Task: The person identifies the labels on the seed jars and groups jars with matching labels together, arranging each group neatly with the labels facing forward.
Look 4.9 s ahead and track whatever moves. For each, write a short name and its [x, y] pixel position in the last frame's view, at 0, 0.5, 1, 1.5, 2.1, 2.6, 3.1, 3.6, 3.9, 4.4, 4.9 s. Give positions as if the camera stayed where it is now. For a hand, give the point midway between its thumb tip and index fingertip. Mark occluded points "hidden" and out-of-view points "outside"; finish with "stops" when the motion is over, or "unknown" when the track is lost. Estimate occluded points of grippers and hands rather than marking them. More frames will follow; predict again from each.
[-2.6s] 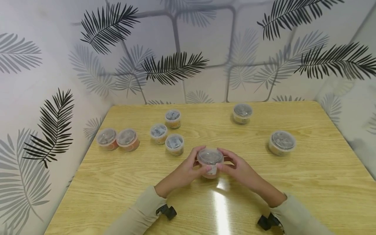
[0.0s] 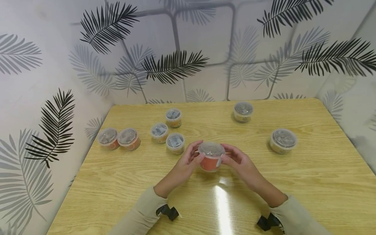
wide seed jar with red label: [210, 156] [211, 159] [210, 158] [211, 157] [212, 160] [212, 156] [211, 159] [210, 159] [208, 158] [200, 158] [171, 160]
left hand: [203, 146] [208, 149] [204, 145] [204, 146] [208, 148] [203, 146] [207, 150] [206, 150] [204, 150] [197, 151] [169, 154]
right hand: [220, 149] [216, 150] [219, 148] [219, 148] [217, 150] [221, 148] [216, 151] [215, 151] [212, 151] [208, 150] [206, 144]

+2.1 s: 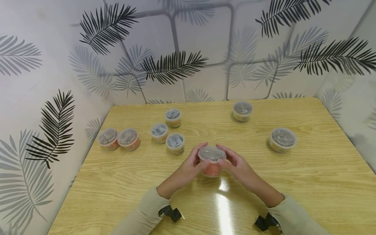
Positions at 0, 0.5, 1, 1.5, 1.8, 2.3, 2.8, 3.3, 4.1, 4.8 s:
wide seed jar with red label: [211, 160] [211, 156] [210, 158] [210, 158] [207, 158] [200, 158] [171, 159] [148, 157] [147, 149] [149, 142]
left hand: [208, 148] [203, 145] [207, 149] [206, 150] [203, 150] [197, 151] [169, 154] [148, 152] [147, 145] [148, 140]
right hand: [217, 150] [220, 147] [215, 150] [215, 150] [212, 151] [207, 150] [205, 144] [189, 139] [175, 140] [177, 138]

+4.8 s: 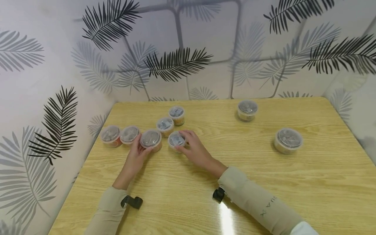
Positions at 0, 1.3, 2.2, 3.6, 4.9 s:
small seed jar with orange sunflower label: [177, 141] [180, 144] [178, 147] [182, 148] [185, 149]
left hand: [151, 138] [151, 137] [165, 150] [180, 140] [183, 141]
right hand: [179, 137] [182, 139] [182, 143] [187, 142] [190, 142]

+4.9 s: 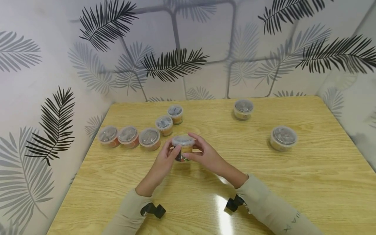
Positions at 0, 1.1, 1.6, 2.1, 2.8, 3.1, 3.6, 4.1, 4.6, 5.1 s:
small seed jar with orange sunflower label: [183, 148] [183, 148] [183, 147] [185, 148] [187, 143] [186, 142] [185, 140] [184, 140] [185, 139] [185, 142]
left hand: [181, 139] [181, 140] [179, 138] [183, 140] [182, 137] [183, 136] [182, 135] [181, 136] [181, 135] [176, 132]
right hand: [188, 141] [190, 141] [192, 139] [192, 140] [194, 137] [193, 136] [191, 137] [190, 137] [190, 135] [191, 131]

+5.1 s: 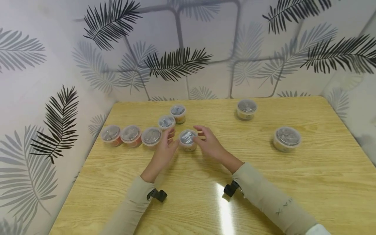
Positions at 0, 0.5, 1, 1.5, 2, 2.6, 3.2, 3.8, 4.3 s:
small seed jar with orange sunflower label: [167, 124] [167, 124] [168, 125] [170, 124] [173, 118] [189, 121] [192, 124] [195, 124] [197, 124]
left hand: [179, 131] [167, 118] [169, 119] [173, 120] [176, 114] [188, 114] [192, 117] stops
right hand: [194, 131] [182, 122] [174, 121] [177, 120] [182, 111] [197, 113] [201, 116] [205, 117] [207, 117]

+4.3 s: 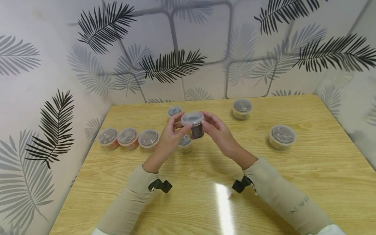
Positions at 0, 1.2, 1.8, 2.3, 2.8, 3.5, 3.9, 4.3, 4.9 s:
small seed jar with orange sunflower label: [193, 125] [197, 126] [196, 129] [198, 128] [200, 129] [202, 131] [203, 132] [203, 134] [202, 136]
left hand: [189, 119] [191, 120] [193, 122] [194, 122] [196, 123] [197, 126] [199, 128] [200, 130] [200, 132]
right hand: [202, 117] [206, 119] [203, 120] [206, 120] [206, 122] [208, 125] [208, 126] [208, 128] [207, 131]

